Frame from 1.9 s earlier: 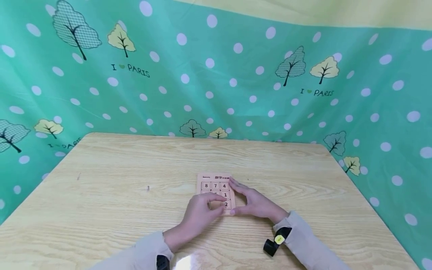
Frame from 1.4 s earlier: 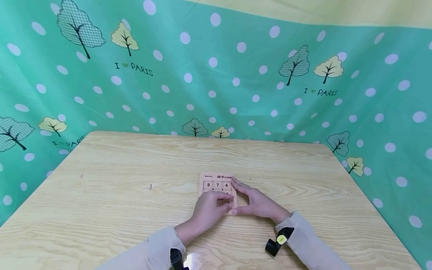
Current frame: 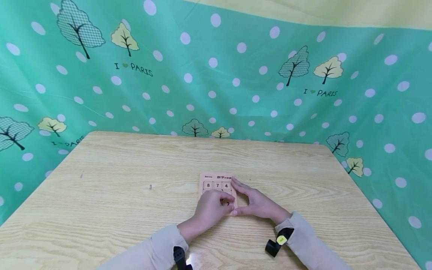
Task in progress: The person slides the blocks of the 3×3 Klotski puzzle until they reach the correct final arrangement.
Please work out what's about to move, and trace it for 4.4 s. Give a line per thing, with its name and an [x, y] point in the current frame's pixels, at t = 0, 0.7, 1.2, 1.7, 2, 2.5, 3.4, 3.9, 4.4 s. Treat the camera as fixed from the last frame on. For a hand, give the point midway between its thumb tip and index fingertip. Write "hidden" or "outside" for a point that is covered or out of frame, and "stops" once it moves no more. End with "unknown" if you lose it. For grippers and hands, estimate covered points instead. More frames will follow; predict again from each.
wooden number 2 tile: [227, 203] [223, 204] [218, 203] stops
wooden number 1 tile: [227, 194] [227, 194] [227, 194] [227, 194] [227, 195] [227, 194] [228, 201] stops
left hand: [232, 205] [228, 205] [221, 205] [218, 194] [221, 195] [221, 195] [222, 200] [222, 202] [218, 186]

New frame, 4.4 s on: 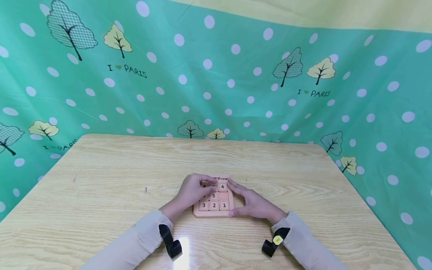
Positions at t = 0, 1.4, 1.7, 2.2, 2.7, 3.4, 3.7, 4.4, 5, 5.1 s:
wooden number 4 tile: [223, 187] [223, 192] [223, 195] stops
wooden number 7 tile: hidden hidden hidden hidden [214, 187] [215, 187] [218, 187] [223, 187] stops
left hand: [214, 187] [218, 190] [218, 193] [217, 193] [208, 187] [210, 187] [213, 187] [218, 187] [206, 185] [203, 186]

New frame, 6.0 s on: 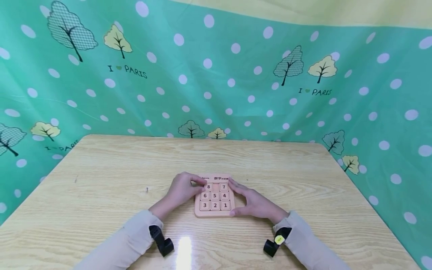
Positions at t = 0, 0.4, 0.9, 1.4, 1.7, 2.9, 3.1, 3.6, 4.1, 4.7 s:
wooden number 6 tile: [205, 196] [205, 196] [205, 196] [205, 195] [205, 195] [206, 187] stops
left hand: [203, 187] [209, 188] [207, 189] [201, 197] [200, 197] [201, 188] [201, 187] [203, 200] [201, 207] [202, 204]

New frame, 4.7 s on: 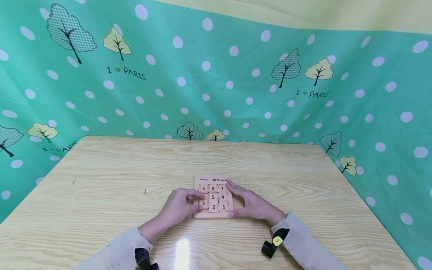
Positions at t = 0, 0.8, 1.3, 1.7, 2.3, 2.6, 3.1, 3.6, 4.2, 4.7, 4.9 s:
wooden number 2 tile: [213, 207] [213, 207] [213, 207] [214, 206] [214, 207] [213, 207] [208, 206] [203, 207] hidden hidden hidden
left hand: [200, 205] [200, 200] [210, 208] [216, 208] [217, 207] [217, 207] [212, 208] [207, 208] [216, 210] [223, 207] [225, 207]

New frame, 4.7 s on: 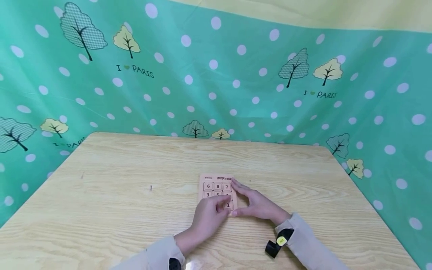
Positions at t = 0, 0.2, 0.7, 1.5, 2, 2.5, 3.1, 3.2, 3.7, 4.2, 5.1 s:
wooden number 1 tile: [228, 205] [228, 205] [228, 204] [226, 204] [220, 204] stops
left hand: [228, 205] [229, 206] [231, 205] [229, 205] [222, 205] [218, 204] [219, 193] [220, 193] [221, 195] [222, 195] [222, 200]

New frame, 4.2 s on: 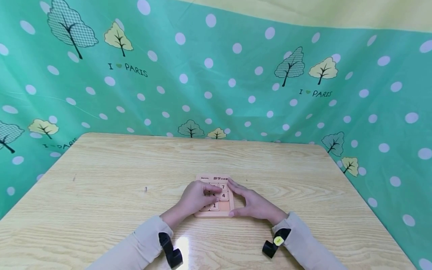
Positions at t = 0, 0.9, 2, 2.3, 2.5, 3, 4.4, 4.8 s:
wooden number 4 tile: [223, 196] [225, 202] stops
wooden number 7 tile: [223, 187] [223, 187] [223, 187] [223, 188] [223, 187] [224, 187] [224, 196] [224, 196]
left hand: [218, 195] [219, 201] [216, 192] [216, 187] [217, 188] [218, 187] [217, 194] [211, 187]

